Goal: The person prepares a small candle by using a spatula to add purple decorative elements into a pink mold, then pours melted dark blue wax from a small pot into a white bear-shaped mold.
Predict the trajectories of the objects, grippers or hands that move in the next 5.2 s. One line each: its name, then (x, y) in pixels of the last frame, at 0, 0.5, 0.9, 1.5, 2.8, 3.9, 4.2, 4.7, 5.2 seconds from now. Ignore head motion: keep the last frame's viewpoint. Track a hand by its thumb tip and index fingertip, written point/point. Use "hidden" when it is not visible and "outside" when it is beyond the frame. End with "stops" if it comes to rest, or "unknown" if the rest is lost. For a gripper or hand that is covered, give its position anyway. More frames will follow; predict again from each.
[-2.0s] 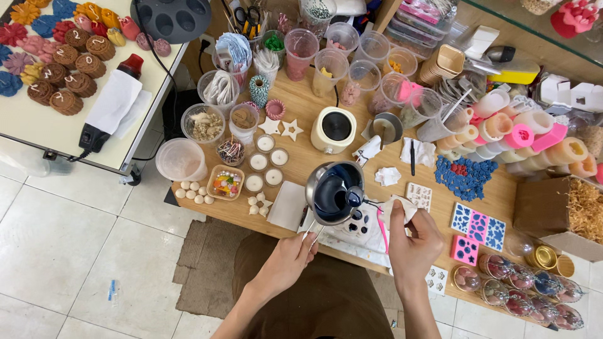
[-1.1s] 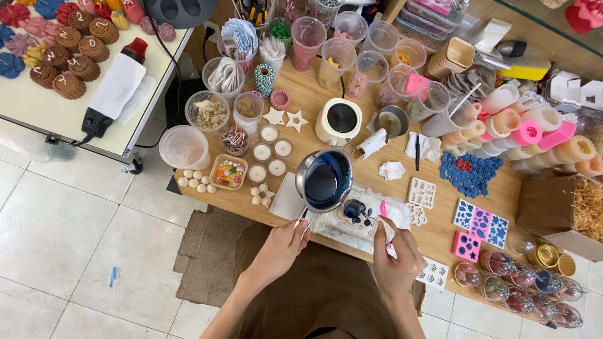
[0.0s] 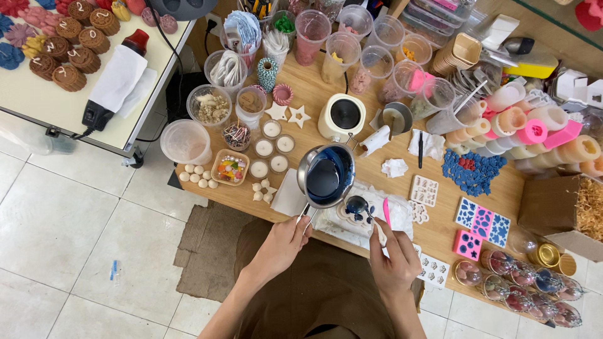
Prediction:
small steel pot of blue wax: (326, 175) (325, 175) (325, 174) (325, 174) (344, 183) (322, 174) stops
metal spoon: (366, 212) (372, 206) (373, 199) (369, 202) (361, 185) (367, 199) (367, 201) (368, 201) (365, 212)
small folded white tissue: (381, 234) (396, 224) (392, 222) (377, 234) (382, 198) (384, 224) (381, 226) (391, 227) (377, 241)
left hand: (307, 217)/(304, 238) (307, 216)/(307, 238) (306, 215)/(304, 238) (306, 214)/(304, 236) (321, 223)/(317, 244) (304, 215)/(302, 236) stops
right hand: (377, 228)/(381, 219) (396, 218)/(400, 210) (388, 215)/(394, 207) (376, 225)/(378, 217) (379, 196)/(383, 187) (378, 216)/(384, 207) (377, 217)/(382, 210) (387, 217)/(391, 209) (375, 232)/(378, 224)

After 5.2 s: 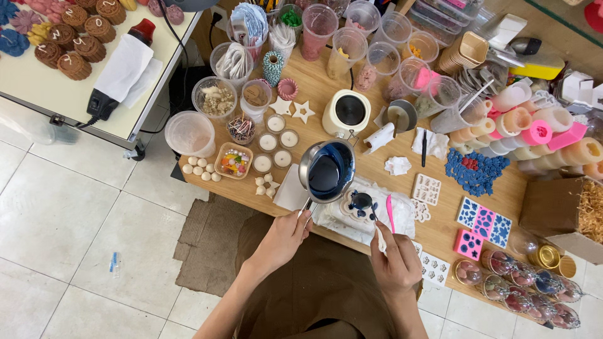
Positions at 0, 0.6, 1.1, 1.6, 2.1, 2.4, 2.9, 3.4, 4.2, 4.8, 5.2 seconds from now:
small steel pot of blue wax: (327, 170) (327, 171) (326, 170) (325, 170) (326, 170) (326, 170) (330, 171) (348, 180) (329, 174) stops
metal spoon: (370, 210) (370, 212) (376, 201) (372, 201) (369, 204) (369, 204) (372, 188) (364, 183) (374, 197) stops
small folded white tissue: (382, 239) (375, 245) (386, 233) (373, 234) (370, 239) (369, 240) (390, 223) (380, 203) (398, 219) (384, 227) (401, 218)
left hand: (308, 211)/(306, 231) (308, 211)/(306, 231) (307, 210)/(305, 232) (307, 210)/(304, 231) (307, 209)/(304, 231) (307, 209)/(304, 231) (310, 212)/(308, 233) (322, 221)/(318, 242) (309, 213)/(307, 233) stops
right hand: (380, 230)/(383, 222) (375, 234)/(377, 226) (385, 223)/(391, 216) (384, 234)/(375, 215) (384, 239)/(371, 217) (384, 240)/(371, 220) (385, 213)/(391, 204) (375, 199)/(381, 189) (394, 211)/(399, 202) (379, 217)/(385, 210) (396, 211)/(401, 202)

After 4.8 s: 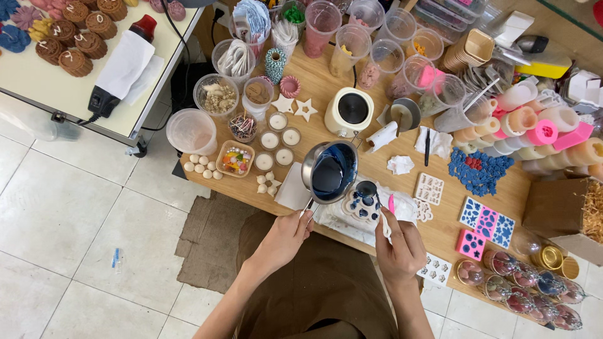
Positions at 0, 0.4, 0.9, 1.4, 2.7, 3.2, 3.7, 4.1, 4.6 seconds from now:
small steel pot of blue wax: (330, 171) (330, 171) (343, 151) (354, 111) (355, 105) stops
metal spoon: (375, 198) (377, 193) (376, 142) (369, 113) (364, 114) stops
small folded white tissue: (386, 227) (404, 218) (418, 133) (394, 98) (417, 154) (409, 141) stops
pink plastic spatula: (391, 204) (391, 204) (391, 204) (391, 204) (391, 204) (391, 204) (392, 210) (410, 206) (406, 217)
left hand: (310, 211)/(306, 231) (310, 211)/(308, 231) (323, 188)/(322, 207) (339, 140)/(338, 158) (330, 125)/(323, 130) (300, 145)/(290, 141) (323, 207)/(319, 195) (344, 224)/(337, 209) (351, 222)/(345, 191)
right hand: (382, 217)/(388, 209) (398, 211)/(404, 202) (416, 132)/(412, 134) (398, 90)/(391, 100) (413, 153)/(415, 159) (410, 215)/(412, 209) (395, 219)/(401, 221) (417, 220)/(418, 217) (410, 222)/(409, 216)

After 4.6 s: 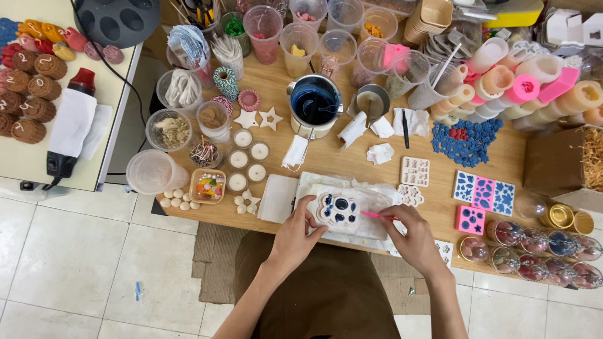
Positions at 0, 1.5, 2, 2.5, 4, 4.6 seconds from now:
pink plastic spatula: (377, 216) (371, 222) (376, 146) (343, 84) (348, 72) (413, 104)
left hand: (325, 229)/(314, 198) (324, 228)/(317, 199) (327, 232)/(318, 195) (324, 226)/(317, 190) (307, 149)/(297, 143) (315, 152)/(299, 139)
right hand: (384, 219)/(383, 213) (378, 223)/(376, 217) (379, 151)/(376, 140) (352, 88)/(344, 77) (358, 73)/(351, 67) (420, 112)/(420, 102)

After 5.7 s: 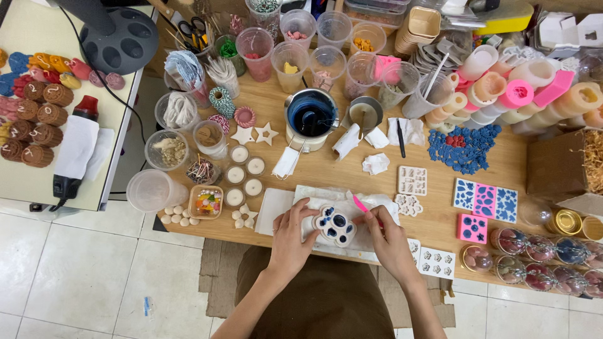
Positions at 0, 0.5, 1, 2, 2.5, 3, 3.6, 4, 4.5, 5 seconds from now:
pink plastic spatula: (362, 206) (366, 225) (362, 234) (345, 225) (329, 222) (327, 221) (327, 223) (336, 214) (336, 104) (340, 98)
left hand: (317, 231)/(306, 200) (319, 222)/(311, 188) (318, 221)/(307, 187) (319, 264)/(307, 207) (313, 255)/(314, 218) stops
right hand: (367, 214)/(363, 221) (371, 231)/(363, 237) (367, 243)/(360, 253) (353, 231)/(351, 223) (337, 223)/(337, 219) (336, 221)/(333, 216) (334, 224)/(332, 217) (346, 213)/(344, 207) (346, 108)/(343, 98) (349, 100)/(346, 92)

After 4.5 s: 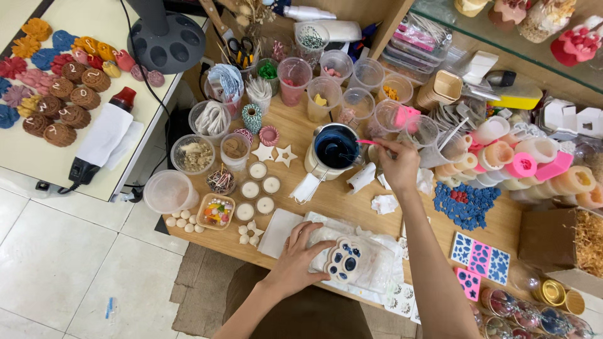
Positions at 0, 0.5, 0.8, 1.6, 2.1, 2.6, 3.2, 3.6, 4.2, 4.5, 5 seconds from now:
pink plastic spatula: (369, 142) (371, 136) (371, 136) (370, 137) (361, 130) (363, 128) (389, 241) (381, 252) (380, 255) (375, 258) (372, 262)
left hand: (327, 282)/(334, 247) (327, 281)/(334, 245) (327, 281)/(333, 246) (327, 279)/(333, 244) (326, 278)/(331, 242) (327, 277)/(333, 242) (337, 280)/(340, 238) (340, 282)/(347, 237) stops
right hand: (378, 147)/(377, 138) (379, 140)/(377, 132) (379, 140)/(379, 131) (379, 140)/(380, 133) (366, 129)/(368, 125) (368, 129)/(367, 123) (399, 245)/(396, 240) (387, 256)/(386, 249) (384, 257)/(383, 252) (381, 259)/(379, 254) (380, 261)/(379, 257)

